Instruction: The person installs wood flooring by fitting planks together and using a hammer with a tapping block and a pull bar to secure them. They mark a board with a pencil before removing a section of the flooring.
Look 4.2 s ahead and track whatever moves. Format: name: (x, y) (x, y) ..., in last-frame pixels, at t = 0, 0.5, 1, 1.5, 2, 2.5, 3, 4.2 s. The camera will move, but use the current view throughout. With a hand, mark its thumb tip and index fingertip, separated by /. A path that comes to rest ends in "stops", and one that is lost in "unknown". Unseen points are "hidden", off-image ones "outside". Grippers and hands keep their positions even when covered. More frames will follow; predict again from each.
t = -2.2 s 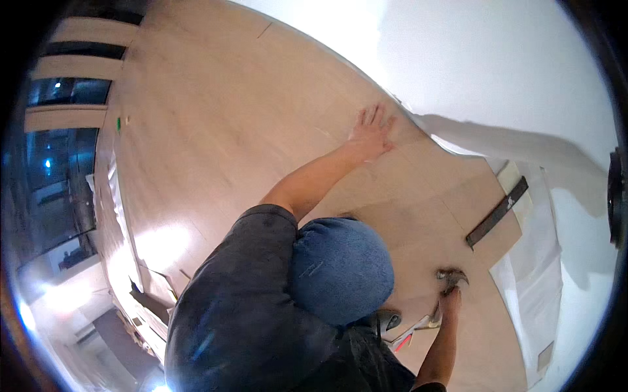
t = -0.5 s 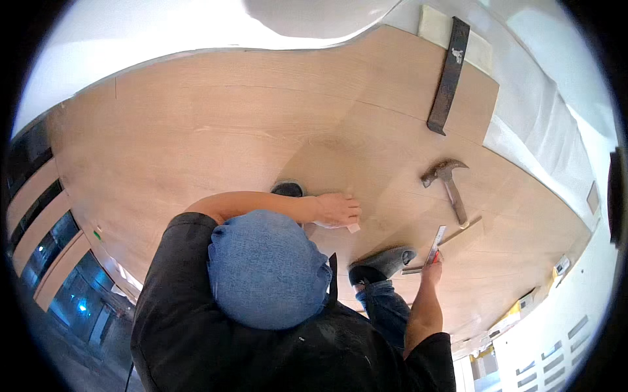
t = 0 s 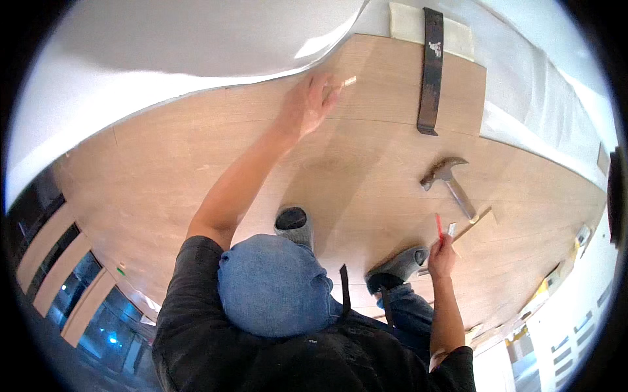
metal try square: (449, 233) (444, 252) stops
red pencil: (440, 228) (359, 62) (371, 53) (360, 33) (352, 41) (390, 72) (375, 69) (348, 61)
small wooden block: (345, 83) (338, 57) (340, 41) (336, 42) (345, 37) (352, 36) hidden hidden
left hand: (336, 94)/(329, 78) (336, 70)/(327, 58) (324, 77)/(338, 55) (323, 88)/(335, 64) (329, 75)/(344, 55) (329, 46)/(332, 41) (340, 43)/(343, 36) (340, 29)/(347, 25)
right hand: (438, 240)/(441, 237) (341, 76)/(337, 73) (346, 64)/(338, 61) (337, 50)/(345, 39) (333, 55)/(341, 51) (363, 60)/(350, 66) (350, 55)/(357, 45) (331, 54)/(341, 44)

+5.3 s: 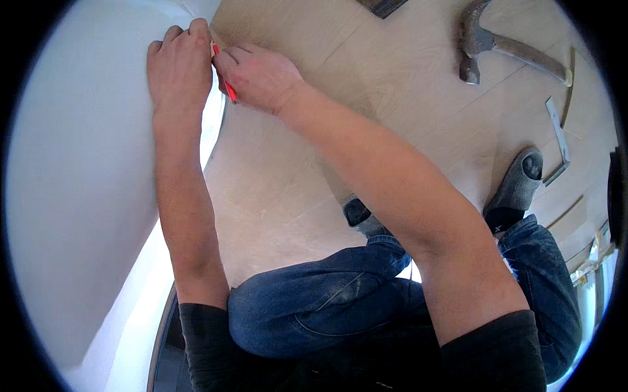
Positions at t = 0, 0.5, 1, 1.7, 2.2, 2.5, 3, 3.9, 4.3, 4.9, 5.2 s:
red pencil: (225, 78) (232, 115) (253, 143) (277, 170) (286, 171) (342, 141) (355, 133) (294, 163) (296, 163) (297, 167) (289, 164)
small wooden block: hidden hidden hidden (245, 129) (248, 137) (249, 137) (250, 153) (253, 175) (252, 173) (246, 177) (245, 175)
left hand: (197, 48)/(197, 39) (201, 87)/(201, 83) (222, 116)/(224, 115) (244, 139)/(245, 126) (257, 145)/(255, 134) (275, 143)/(270, 127) (293, 114)/(287, 105) (260, 159)/(252, 161) (261, 156)/(253, 157) (249, 163)/(254, 159) (255, 157)/(256, 158)
right hand: (227, 80)/(224, 62) (233, 118)/(227, 100) (249, 141)/(251, 130) (269, 161)/(270, 152) (278, 167)/(278, 155) (335, 150)/(328, 134) (347, 140)/(338, 125) (292, 170)/(289, 158) (295, 171)/(290, 158) (294, 174)/(292, 161) (286, 172)/(284, 156)

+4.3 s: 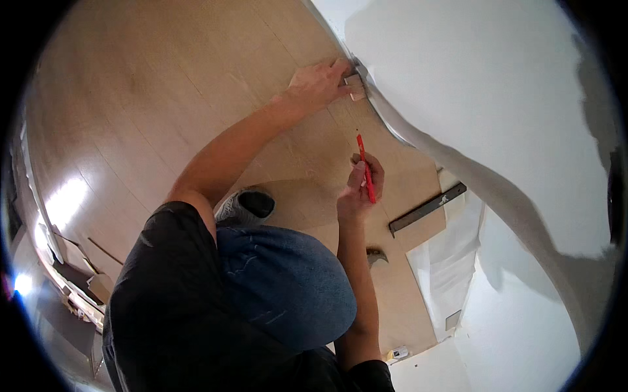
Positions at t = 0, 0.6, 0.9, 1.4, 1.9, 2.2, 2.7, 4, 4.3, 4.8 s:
red pencil: (366, 168) (366, 170) (367, 160) (369, 133) (361, 107) (359, 103) (363, 101) (367, 102) (371, 109) (377, 117)
small wooden block: (355, 87) (361, 85) (363, 85) (360, 81) (359, 81) (361, 82) (361, 83) (360, 81) (363, 89) (369, 98)
left hand: (351, 91)/(344, 70) (359, 83)/(343, 70) (361, 93)/(342, 74) (357, 88)/(345, 67) (339, 68)/(336, 63) (349, 66)/(343, 63) (352, 70)/(346, 70) (351, 73)/(344, 67) (357, 78)/(349, 74) (363, 89)/(356, 84)
right hand: (360, 163)/(364, 155) (362, 166)/(363, 158) (366, 159)/(367, 150) (367, 129)/(370, 123) (357, 106)/(359, 101) (355, 103)/(358, 95) (357, 99)/(360, 93) (365, 99)/(365, 98) (369, 105)/(368, 104) (373, 112)/(372, 111)

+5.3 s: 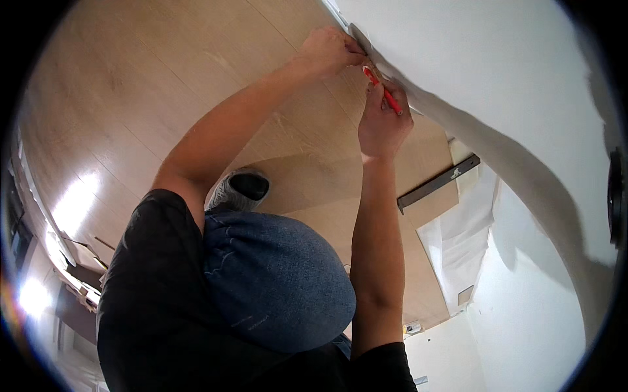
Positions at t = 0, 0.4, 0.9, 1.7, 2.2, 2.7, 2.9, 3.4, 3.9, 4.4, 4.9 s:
red pencil: (382, 90) (388, 100) (389, 96) (391, 100) (391, 97) (407, 127) (406, 119) (401, 138) (400, 130) (398, 107) (403, 110)
small wooden block: (374, 71) (378, 76) (376, 74) (379, 77) (381, 78) (390, 92) stops
left hand: (365, 60)/(357, 57) (367, 65)/(360, 58) (370, 68)/(360, 62) (372, 71)/(364, 66) (373, 72)/(365, 66) (382, 85)/(373, 76) (386, 83)/(382, 76) (367, 69)/(362, 68) (374, 76)/(371, 72) (380, 78)/(377, 75) (378, 81)/(375, 77)
right hand: (378, 83)/(375, 82) (384, 93)/(382, 94) (387, 94)/(386, 93) (388, 97)/(387, 98) (388, 96)/(387, 95) (404, 121)/(403, 120) (401, 113)/(399, 112) (406, 118)/(397, 120) (419, 125)/(403, 119) (398, 105)/(396, 104) (404, 107)/(402, 105)

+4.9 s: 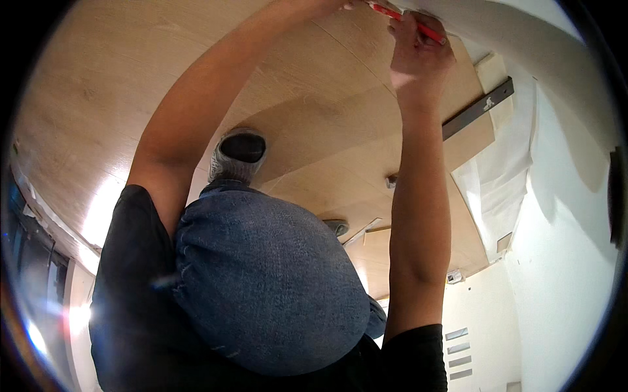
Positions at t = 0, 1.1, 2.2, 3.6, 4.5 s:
red pencil: (407, 23) (429, 37) (443, 46) (457, 53) (470, 56)
small wooden block: (388, 6) (407, 18) (414, 23) (445, 37) (460, 43)
left hand: outside (387, 8)/(386, 7) (393, 13)/(388, 17) (427, 27)/(425, 34) (439, 37)/(433, 40)
right hand: (406, 18)/(405, 18) (426, 31)/(428, 33) (439, 41)/(439, 40) (452, 50)/(454, 45) (464, 54)/(466, 49)

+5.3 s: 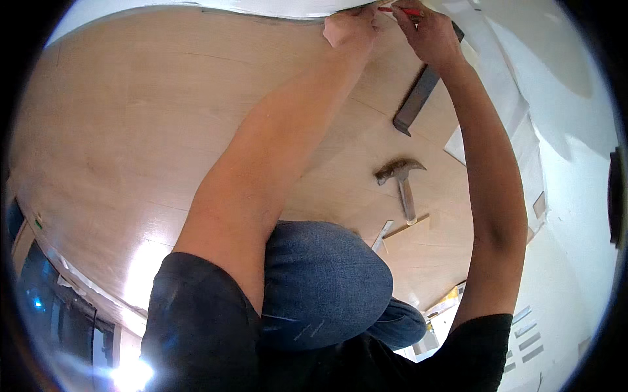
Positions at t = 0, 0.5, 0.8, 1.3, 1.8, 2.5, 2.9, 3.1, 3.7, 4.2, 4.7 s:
red pencil: (401, 11) (370, 138) hidden hidden hidden hidden hidden hidden hidden hidden hidden
small wooden block: (386, 9) (392, 10) (392, 10) (426, 17) (339, 131) stops
black metal pull bar: (420, 91) (420, 91) (420, 91) (420, 91) (426, 82) (371, 143) (337, 151) stops
white tapping block: (468, 51) (468, 51) (468, 51) (468, 51) (468, 51) (468, 51) (440, 43) (445, 44) (392, 155) stops
left hand: (375, 7)/(370, 15) (341, 99)/(334, 97) (264, 88)/(258, 88) (265, 87)/(260, 88) (265, 86)/(261, 86) (266, 87)/(261, 85) (268, 87)/(262, 83) (268, 87)/(263, 83) (264, 86)/(259, 85) (266, 85)/(263, 81) (276, 91)/(268, 90)
right hand: (396, 11)/(396, 6) (366, 177)/(366, 155) (393, 78)/(405, 52) (406, 12)/(417, 2) (436, 46)/(460, 54) (375, 112)/(395, 101) (432, 44)/(453, 16) (444, 41)/(456, 22) (410, 93)/(413, 81) (422, 53)/(428, 42) (421, 43)/(429, 47)

